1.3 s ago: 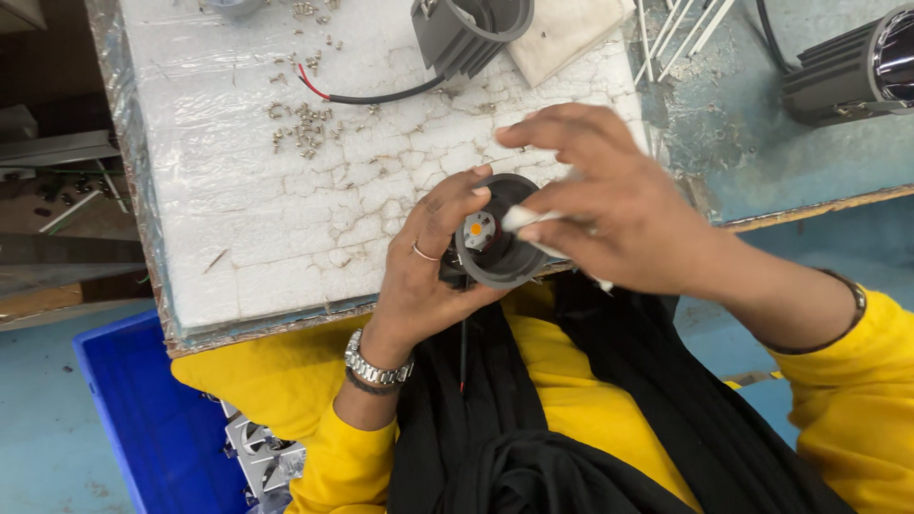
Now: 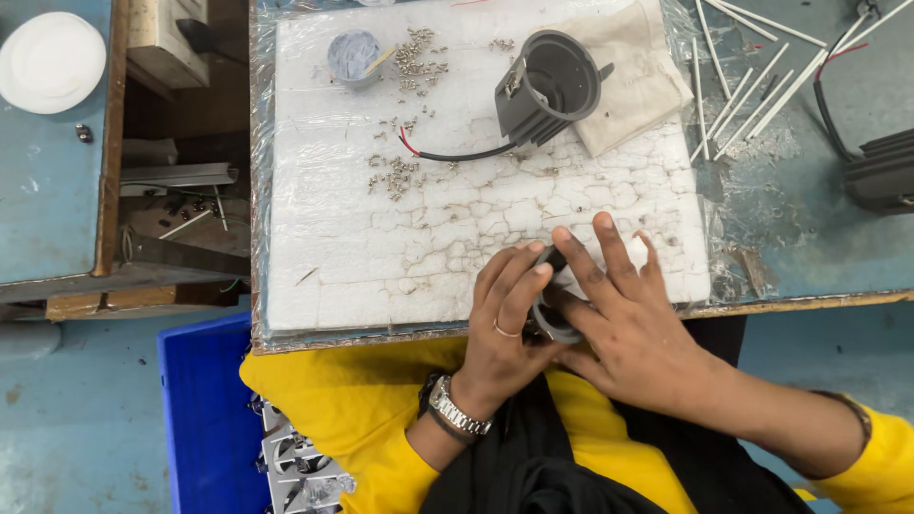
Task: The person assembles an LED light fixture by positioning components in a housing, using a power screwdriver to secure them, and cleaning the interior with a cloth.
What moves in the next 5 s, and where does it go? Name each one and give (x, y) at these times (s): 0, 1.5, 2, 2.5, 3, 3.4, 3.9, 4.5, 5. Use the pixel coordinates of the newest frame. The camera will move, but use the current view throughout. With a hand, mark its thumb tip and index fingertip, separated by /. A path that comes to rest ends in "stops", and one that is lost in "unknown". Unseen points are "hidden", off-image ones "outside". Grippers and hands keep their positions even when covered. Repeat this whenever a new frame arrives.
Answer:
dark gray LED light housing: (557, 297) (561, 298) (560, 299) (559, 298) (559, 296) (563, 292) stops
white wiping cloth: (617, 260) (563, 278) (551, 288) (564, 275) (569, 271) (576, 277) (589, 278) stops
left hand: (580, 329)/(546, 268) (571, 323)/(530, 275) (572, 324)/(531, 276) (567, 323)/(526, 272) (568, 326)/(532, 260) (571, 330)/(552, 238) (570, 325)/(550, 239) (574, 326)/(546, 247) (573, 327)/(533, 257)
right hand: (559, 357)/(556, 300) (577, 302)/(535, 277) (585, 307)/(525, 310) (586, 286)/(551, 280) (594, 298)/(537, 286) (595, 287)/(539, 280) (588, 286)/(541, 275) (573, 301)/(562, 288) (585, 314)/(555, 278)

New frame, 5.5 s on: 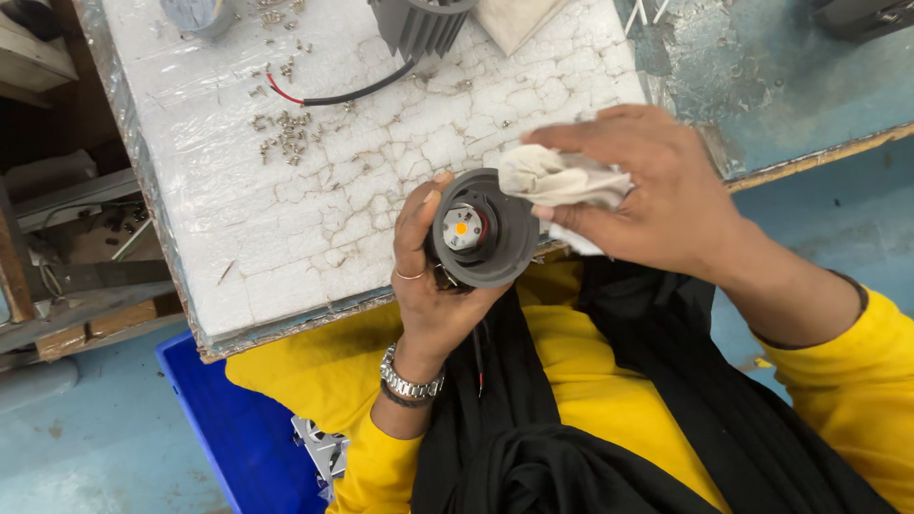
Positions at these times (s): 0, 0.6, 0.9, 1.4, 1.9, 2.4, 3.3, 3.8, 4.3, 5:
dark gray LED light housing: (481, 228) (391, 173) (391, 173) (391, 173) (391, 173) (391, 173) (391, 173) (486, 237) (502, 225) (514, 221)
white wiping cloth: (566, 183) (627, 226) (613, 221) (547, 263) (548, 302) (530, 274) (773, 86) (567, 198) (531, 210) (537, 210)
left hand: (520, 264)/(431, 197) (495, 247)/(411, 193) (586, 285)/(546, 292) (424, 236)/(440, 229) (505, 208)/(521, 205) (468, 142)/(462, 147) (458, 251)/(304, 139) (500, 293)/(492, 162) (498, 289)/(527, 158) (503, 286)/(533, 160)
right hand: (555, 203)/(544, 145) (633, 165)/(573, 164) (666, 136)/(607, 129) (675, 221)/(671, 226) (631, 248)/(531, 235) (598, 287)/(530, 245) (727, 91)/(725, 76) (583, 228)/(601, 202) (561, 193)/(530, 184) (560, 219)/(537, 205)

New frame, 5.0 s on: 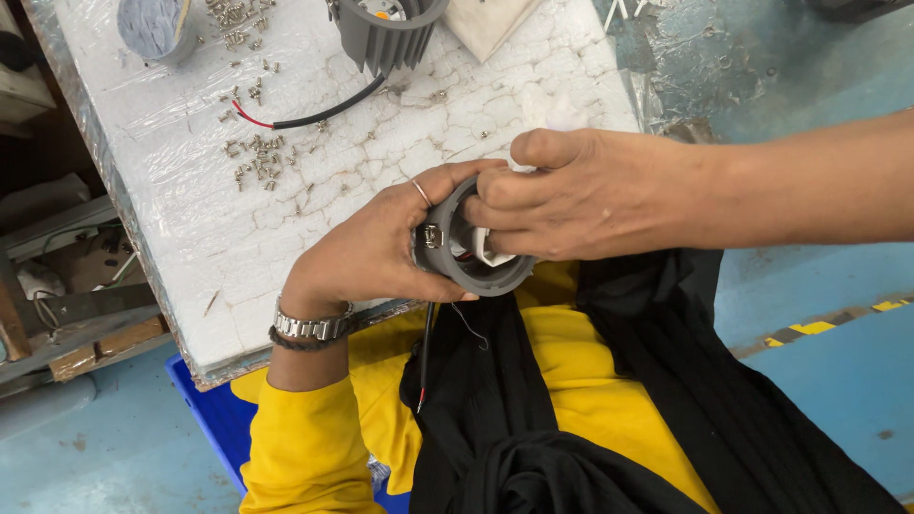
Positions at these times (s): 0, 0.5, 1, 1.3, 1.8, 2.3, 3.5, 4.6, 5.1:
dark gray LED light housing: (476, 236) (486, 234) (493, 253) (495, 266) (505, 277) (533, 272) (415, 272) (460, 225) (462, 228)
white wiping cloth: (507, 214) (500, 235) (545, 183) (544, 183) (556, 192) (598, 202) (648, 215) (487, 220) (486, 222)
left hand: (473, 301)/(498, 162) (482, 300)/(493, 162) (497, 304)/(479, 188) (510, 304)/(473, 203) (521, 291)/(475, 225) (526, 291)/(537, 245) (495, 278)/(377, 214) (463, 286)/(478, 144) (467, 288)/(479, 143)
right hand: (533, 222)/(507, 209) (541, 243)/(515, 229) (534, 272)/(506, 256) (530, 282)/(511, 266) (545, 301)/(521, 283) (552, 331)/(538, 288) (621, 211)/(622, 195) (536, 196)/(491, 184) (519, 191)/(482, 194)

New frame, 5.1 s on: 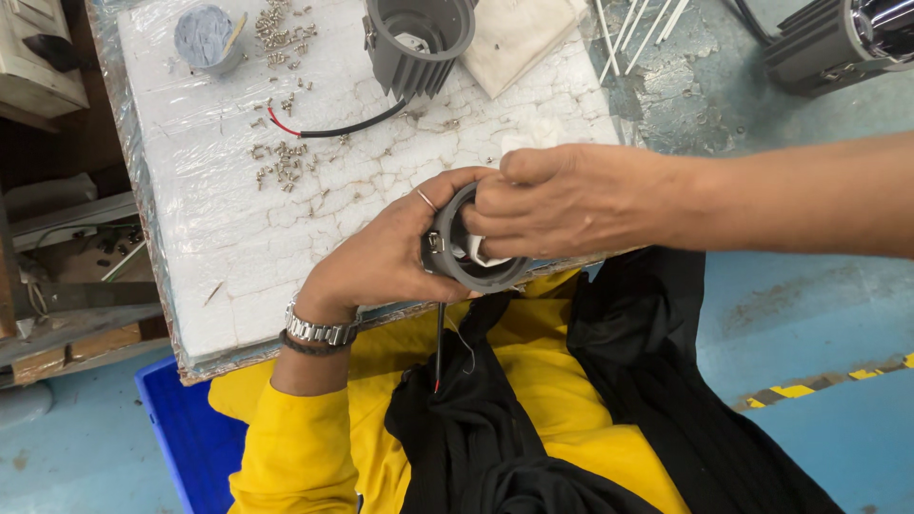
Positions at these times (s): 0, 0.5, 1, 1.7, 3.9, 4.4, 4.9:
dark gray LED light housing: (478, 236) (480, 239) (477, 261) (491, 270) hidden hidden (502, 267)
white wiping cloth: (493, 243) (562, 178) (647, 205) (505, 285) (579, 239) (586, 246) (551, 312)
left hand: (471, 299)/(495, 172) (479, 301)/(485, 179) (493, 306)/(454, 207) (515, 297)/(478, 231) unknown
right hand: (525, 219)/(493, 216) (532, 254)/(509, 239) (603, 223)/(599, 189) (520, 321)/(513, 282) (534, 308)/(534, 297) (551, 346)/(536, 304) (548, 353)/(524, 306)

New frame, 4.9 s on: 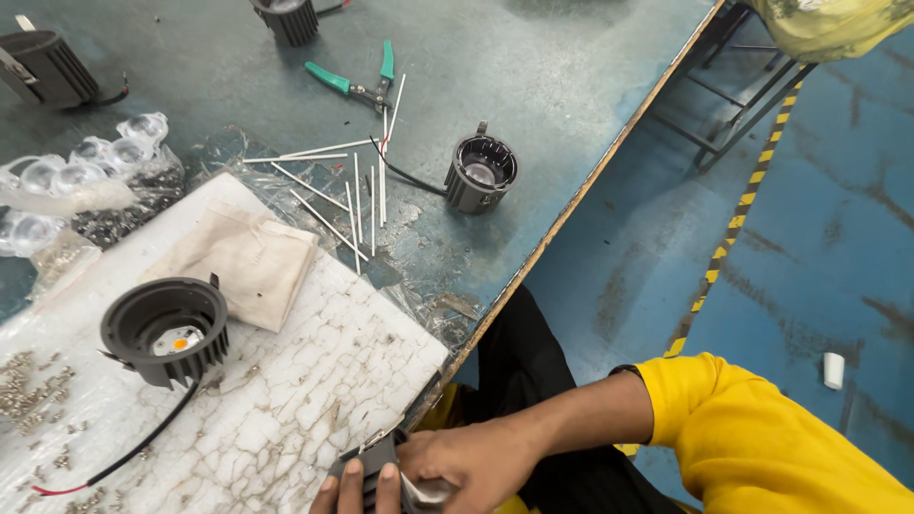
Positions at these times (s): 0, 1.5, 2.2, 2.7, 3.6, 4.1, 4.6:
dark gray LED light housing: (371, 474) (308, 428) (320, 433) (285, 428) (278, 440) (275, 439) (262, 469)
white wiping cloth: (424, 490) (348, 339) (341, 352) (343, 359) (361, 360) (359, 350) (311, 460)
left hand: (397, 475)/(387, 471) (287, 420)/(282, 403) (277, 425)/(275, 409) (321, 434)/(231, 407) (322, 457)/(226, 407) (317, 466)/(228, 401) outside/(279, 413)
right hand: outside/(402, 502) (354, 340)/(336, 352) (350, 357)/(332, 368) (348, 363)/(328, 373) (357, 353)/(339, 355) (359, 343)/(339, 344) (347, 468)/(312, 440)

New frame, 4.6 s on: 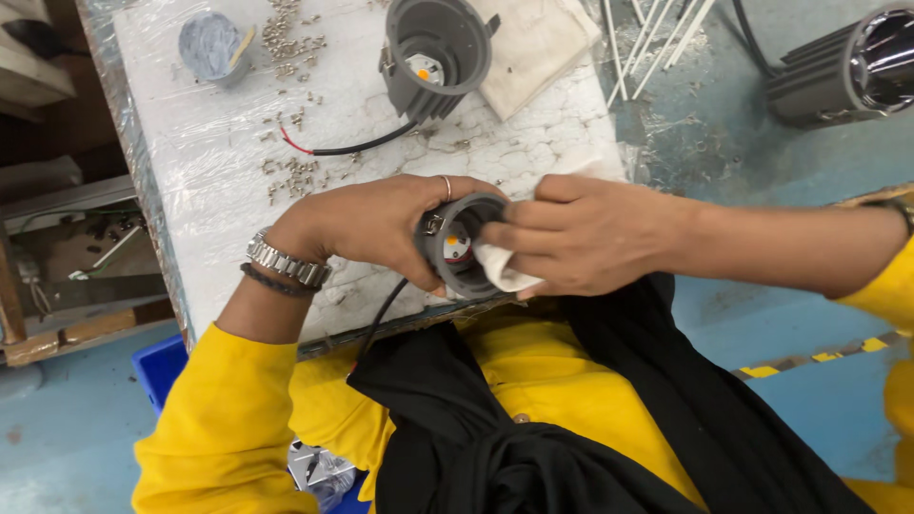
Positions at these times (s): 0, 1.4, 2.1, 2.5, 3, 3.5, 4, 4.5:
dark gray LED light housing: (470, 246) (474, 257) (478, 259) (484, 263) (461, 267) stops
white wiping cloth: (506, 263) (483, 265) (492, 273) (485, 277) (579, 193) (563, 196) (490, 277) (470, 279)
left hand: (437, 298)/(500, 204) (443, 312)/(509, 213) (455, 313)/(507, 213) (477, 307)/(497, 205) (467, 314)/(464, 209) (462, 314)/(461, 208) (486, 283)/(421, 220) (491, 291)/(432, 229)
right hand: (532, 291)/(515, 247) (518, 263)/(484, 251) (523, 278)/(492, 260) (516, 292)/(486, 266) (560, 227)/(556, 188) (550, 218)/(546, 195) (476, 348)/(495, 285) (475, 325)/(467, 270)

